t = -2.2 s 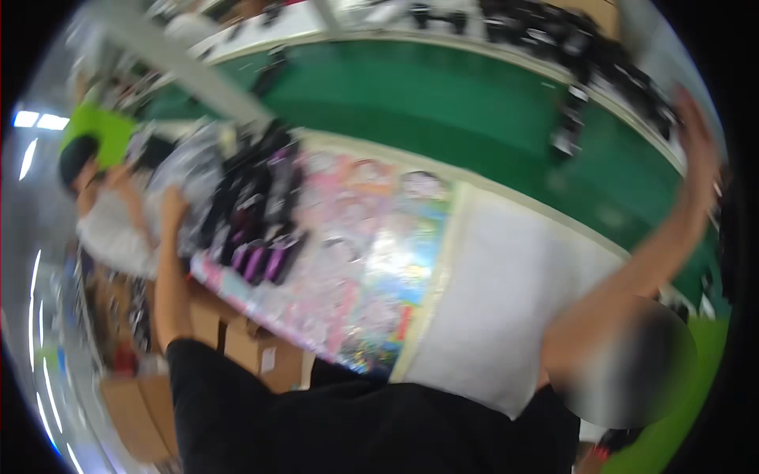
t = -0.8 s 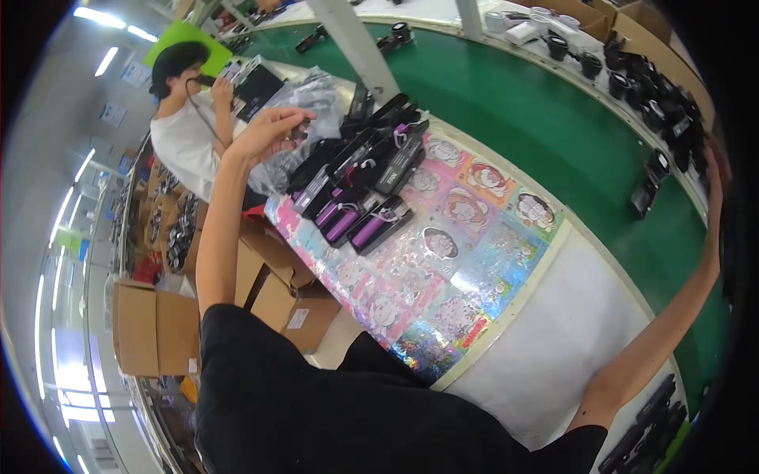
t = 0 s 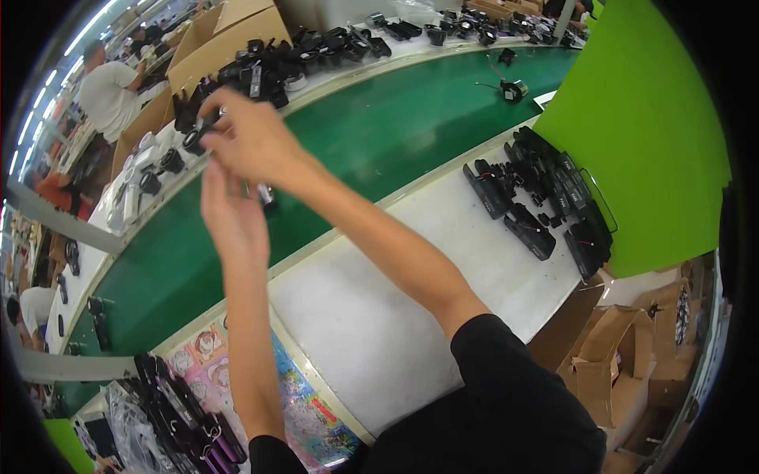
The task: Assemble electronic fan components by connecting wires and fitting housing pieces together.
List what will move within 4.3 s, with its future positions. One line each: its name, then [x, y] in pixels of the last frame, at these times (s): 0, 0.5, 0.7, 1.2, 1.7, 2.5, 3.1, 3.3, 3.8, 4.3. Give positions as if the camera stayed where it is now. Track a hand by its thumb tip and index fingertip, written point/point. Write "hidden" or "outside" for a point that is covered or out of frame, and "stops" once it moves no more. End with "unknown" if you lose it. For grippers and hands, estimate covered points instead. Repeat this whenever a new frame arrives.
round black fan head with wires: [512, 90] [512, 99] [523, 93] [280, 102] [181, 147] [189, 148] [176, 160] [173, 157] [206, 170] [235, 166]
small black hinge bracket: [210, 122] hidden hidden hidden [128, 112] [150, 125] [140, 144] [145, 154] [178, 110] [174, 134]
left hand: [224, 163]/[234, 147] [328, 190]/[333, 187] [332, 191]/[336, 189] [264, 151]/[230, 109] [99, 201]/[106, 147] [92, 204]/[97, 152] [88, 214]/[85, 166] [120, 191]/[97, 152] [158, 190]/[133, 145] [208, 182]/[184, 129]
right hand: [220, 125]/[224, 105] [519, 88]/[539, 80] [514, 100]/[533, 86] [240, 112]/[266, 101] [147, 175]/[124, 121] [162, 215]/[134, 156] [155, 199]/[120, 169] [159, 194]/[122, 171] [198, 138]/[182, 107] [201, 122]/[159, 120]

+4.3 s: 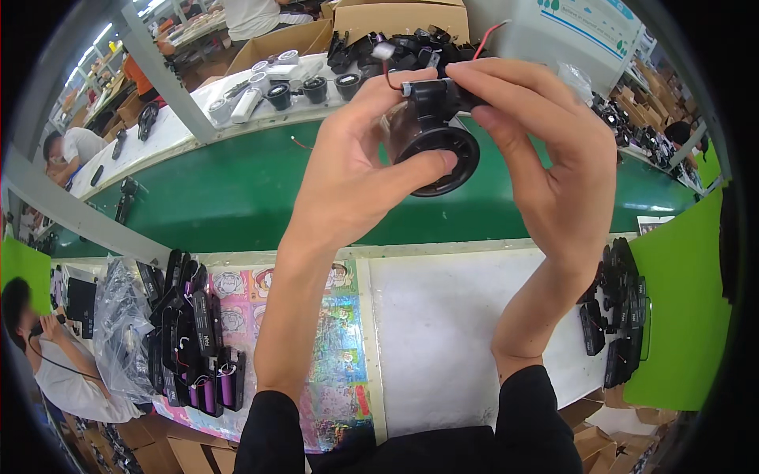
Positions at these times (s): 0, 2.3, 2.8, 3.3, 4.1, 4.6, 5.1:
round black fan head with wires: [432, 147] hidden hidden [604, 114] [593, 117] [605, 127] [509, 60]
small black hinge bracket: [465, 95] hidden hidden hidden [612, 99] [608, 98] [481, 106]
black fan handle shell: [617, 161] [617, 161] [617, 161] [617, 161] [617, 161] [592, 163] [492, 178]
clear plastic bag of parts: [122, 332] [124, 327] [124, 307] [121, 328] stops
left hand: [451, 157]/[442, 89] [127, 355]/[129, 348] [129, 316]/[127, 314] [328, 210]/[328, 203] [589, 172]/[578, 137] [568, 117]/[562, 113] [445, 135]/[467, 127]

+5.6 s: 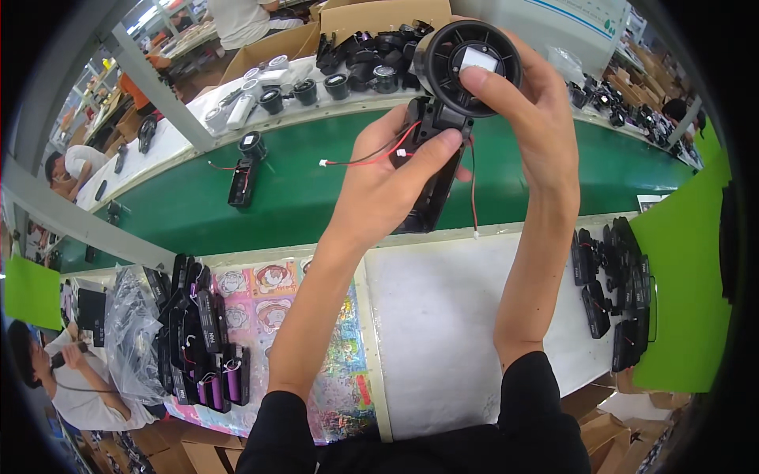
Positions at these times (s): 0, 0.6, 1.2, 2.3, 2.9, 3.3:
round black fan head with wires: [470, 68] [444, 64] [418, 112] stops
small black hinge bracket: [444, 120] [428, 119] hidden hidden hidden hidden
black fan handle shell: [427, 172] [417, 166] [427, 153] [417, 161] stops
left hand: [458, 137]/[456, 116] [442, 126]/[445, 126] [428, 128]/[423, 137] unknown
right hand: [471, 70]/[459, 36] [441, 73]/[433, 40] [526, 46]/[534, 27] [569, 81]/[554, 77] [561, 118]/[546, 110] outside/[383, 408]

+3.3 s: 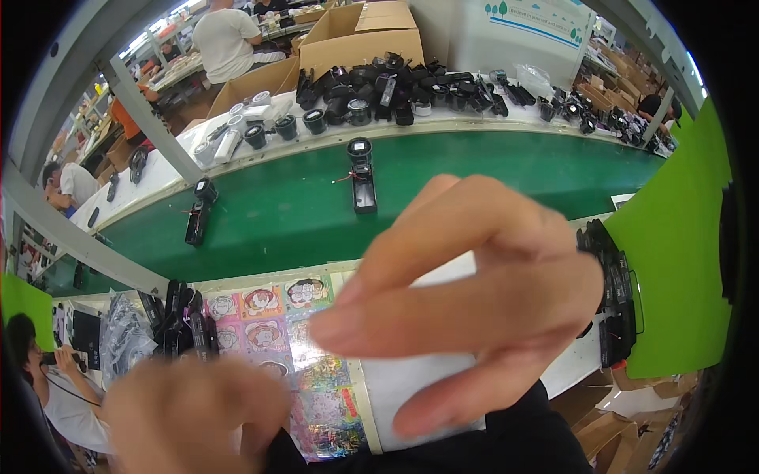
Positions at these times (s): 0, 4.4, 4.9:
left hand: outside [332, 144]/[355, 154] [319, 150]/[336, 177]

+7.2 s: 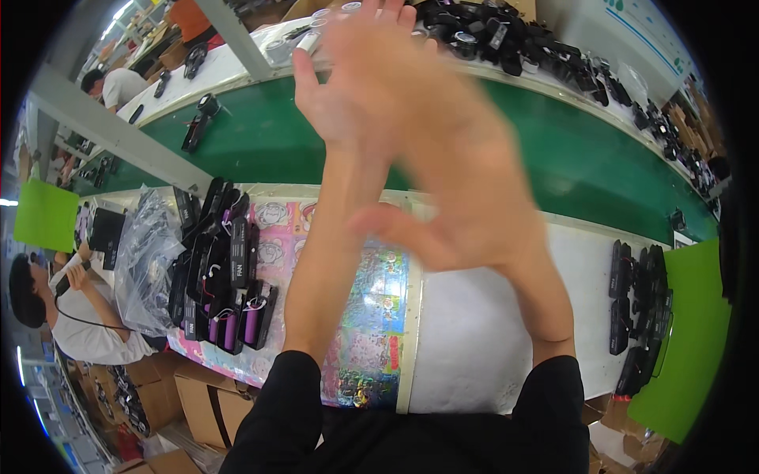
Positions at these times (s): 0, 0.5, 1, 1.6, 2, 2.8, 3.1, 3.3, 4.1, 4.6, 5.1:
round black fan head with wires: hidden hidden hidden hidden hidden hidden hidden hidden [673, 222] [665, 214] [633, 8]
clear plastic bag of parts: [146, 261] [146, 261] [146, 261] [160, 244] stops
left hand: [298, 39]/outside [299, 53]/[367, 9] [201, 165]/[217, 178] [157, 255]/[159, 250] [155, 266]/[154, 268] [145, 253]/[146, 245] [136, 253]/[141, 248] [132, 216]/[134, 204] [455, 134]/[462, 136] [471, 144]/[477, 149] [496, 100]/[497, 92]
right hand: [344, 201]/[329, 69] [442, 80]/[424, 17] [529, 60]/[524, 49] [525, 59]/[517, 43] [515, 64]/[504, 49] [532, 61]/[522, 47] [520, 76]/[513, 62] [500, 85]/[495, 75] [606, 93]/[606, 85] [663, 211]/[674, 225] [627, 40]/[597, 29]

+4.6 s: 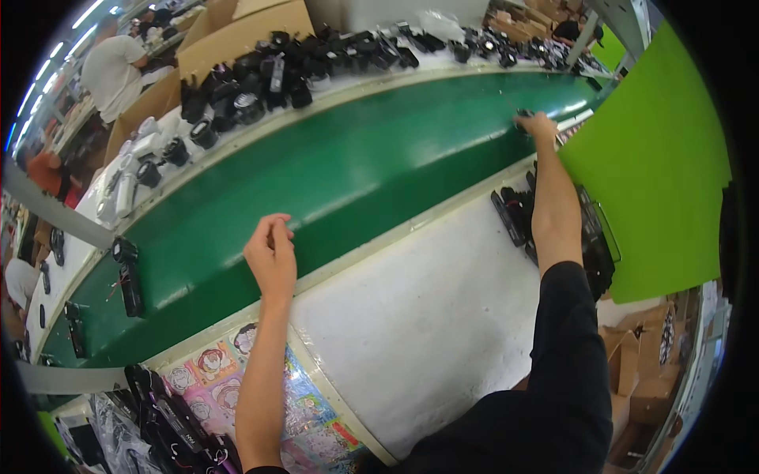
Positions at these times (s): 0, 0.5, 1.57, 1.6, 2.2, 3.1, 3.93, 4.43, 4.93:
round black fan head with wires: [525, 121] outside [173, 253] [177, 250] [187, 264] [153, 263] [174, 271] [176, 269] [125, 134]
small black hinge bracket: hidden hidden [168, 186] [165, 191] [164, 185] [135, 176] [136, 177] [133, 187] [81, 110]
left hand: [283, 218]/[293, 218] [253, 190]/[259, 171] [217, 239]/[175, 163] [220, 245]/[180, 165] [149, 224]/[191, 203] [166, 232]/[150, 177] [110, 208]/[167, 175] [114, 216]/[152, 182] [122, 211]/[147, 157]
right hand: [522, 116]/[542, 117] outside/[334, 8] [200, 173]/[144, 162] [202, 173]/[145, 165] [174, 193]/[153, 159] [133, 162]/[119, 147] [140, 171]/[137, 166] [135, 187]/[140, 179] [148, 187]/[180, 69]

